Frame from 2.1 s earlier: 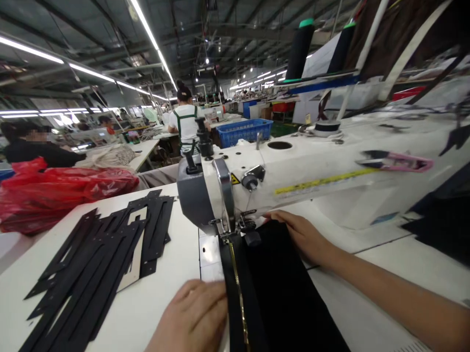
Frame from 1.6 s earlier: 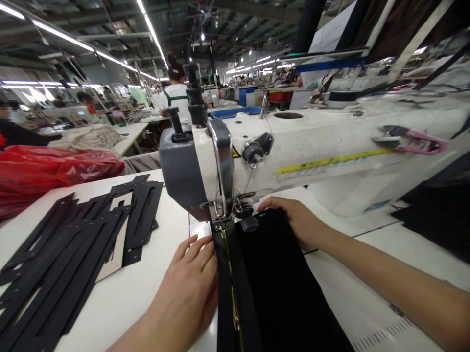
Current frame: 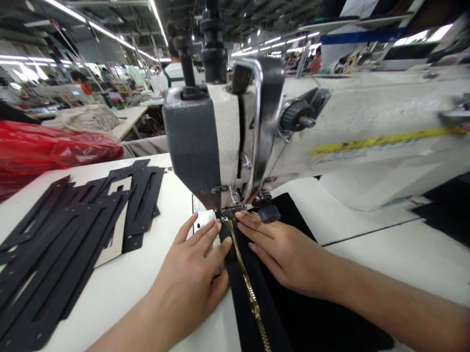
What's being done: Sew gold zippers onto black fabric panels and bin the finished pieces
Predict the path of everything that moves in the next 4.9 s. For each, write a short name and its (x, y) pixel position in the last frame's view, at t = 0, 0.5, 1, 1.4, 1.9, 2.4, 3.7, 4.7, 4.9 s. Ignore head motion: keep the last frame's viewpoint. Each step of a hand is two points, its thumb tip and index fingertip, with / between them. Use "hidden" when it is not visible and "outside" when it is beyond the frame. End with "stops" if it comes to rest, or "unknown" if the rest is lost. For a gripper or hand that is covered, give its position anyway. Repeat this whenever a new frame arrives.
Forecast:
black fabric panel with gold zipper and slotted trim: (290, 284) (293, 273) (290, 280) (291, 281) (285, 281) (290, 280) (287, 271) (267, 240) (265, 230)
left hand: (228, 263)/(236, 243) (224, 255)/(233, 240) (229, 284)/(239, 270) (228, 285)/(240, 269) (224, 296)/(238, 281) (227, 296)/(245, 272) (245, 305)/(245, 266) (231, 256)/(231, 235) (229, 244)/(229, 225)
right hand: (254, 245)/(234, 226) (251, 237)/(230, 222) outside/(252, 339) outside (254, 296)/(242, 289) outside/(253, 343) (255, 294)/(238, 258) (242, 243)/(226, 225) (239, 231)/(222, 220)

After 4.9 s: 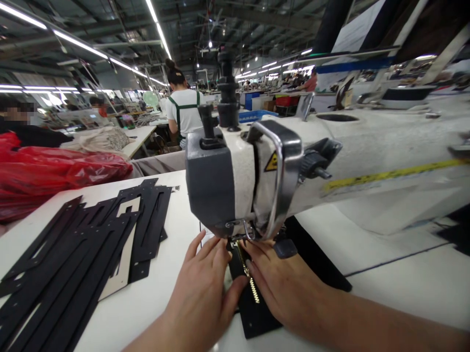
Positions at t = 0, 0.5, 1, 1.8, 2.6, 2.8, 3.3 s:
black fabric panel with gold zipper and slotted trim: (281, 259) (279, 256) (274, 248) (274, 245) (278, 245) (279, 241) (271, 235)
left hand: (242, 274)/(242, 251) (237, 285)/(244, 277) (234, 270)/(240, 265) (234, 268)/(247, 268) (236, 288)/(249, 280) (236, 280)/(247, 273) (228, 275)/(240, 274)
right hand: (253, 260)/(234, 246) (258, 269)/(241, 257) (250, 252)/(238, 251) (247, 231)/(252, 238) (259, 284)/(239, 267) (257, 276)/(238, 261) (256, 264)/(242, 256)

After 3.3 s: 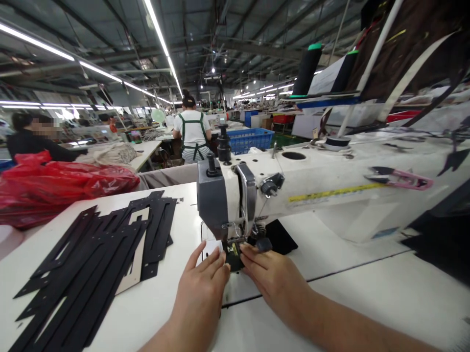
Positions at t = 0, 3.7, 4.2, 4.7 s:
black fabric panel with gold zipper and slotted trim: (261, 240) (285, 290) (286, 276) (287, 286)
left hand: (226, 272)/(235, 273) (294, 341)/(322, 327) (311, 333)/(326, 302) (238, 282)/(240, 271)

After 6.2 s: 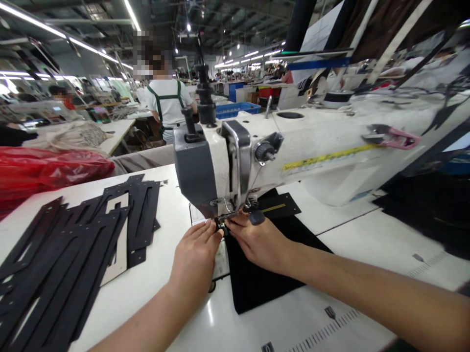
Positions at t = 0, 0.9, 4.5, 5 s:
black fabric panel with gold zipper: hidden hidden (445, 189) outside
right hand: (236, 232)/(228, 233) (235, 229)/(229, 234) (456, 187)/(449, 177) unknown

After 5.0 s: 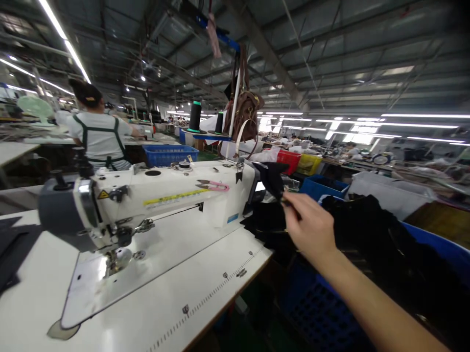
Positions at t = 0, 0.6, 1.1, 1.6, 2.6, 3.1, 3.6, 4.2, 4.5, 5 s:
black fabric panel with gold zipper: (273, 184) (146, 335) (142, 325) (171, 321) (184, 292) (170, 324) (172, 316) (160, 319) (156, 321) (160, 315)
right hand: (283, 211)/(272, 202) (193, 278)/(176, 280) (191, 291)/(189, 294) outside outside (176, 254)/(191, 264) (174, 257)/(176, 245) (134, 330)/(120, 299) (131, 332)/(114, 302) (132, 320)/(117, 294)

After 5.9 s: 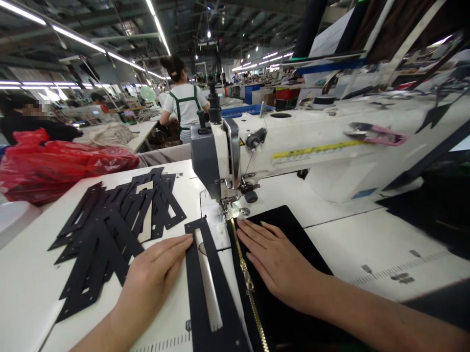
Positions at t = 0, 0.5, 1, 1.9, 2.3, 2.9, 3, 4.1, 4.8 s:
black fabric panel with gold zipper: (283, 269) (281, 265) (275, 252) (277, 259) (274, 254) (266, 238) (265, 236) (272, 230) (264, 235)
black slotted trim strip: (209, 286) (246, 281) (229, 261) (238, 264) (241, 264) (238, 249) (238, 247) (225, 239) (239, 246)
left hand: (183, 255)/(197, 242) (226, 250)/(234, 248) (225, 257)/(231, 238) (221, 250)/(236, 235) (227, 249)/(236, 236) (219, 236)/(233, 220) (220, 235)/(234, 218) unknown
right hand: (251, 250)/(234, 231) (251, 253)/(233, 228) (243, 266)/(231, 226) (251, 258)/(234, 231) (256, 257)/(229, 233) (248, 240)/(227, 220) (248, 237)/(226, 219) (245, 232)/(232, 210) (248, 239)/(225, 221)

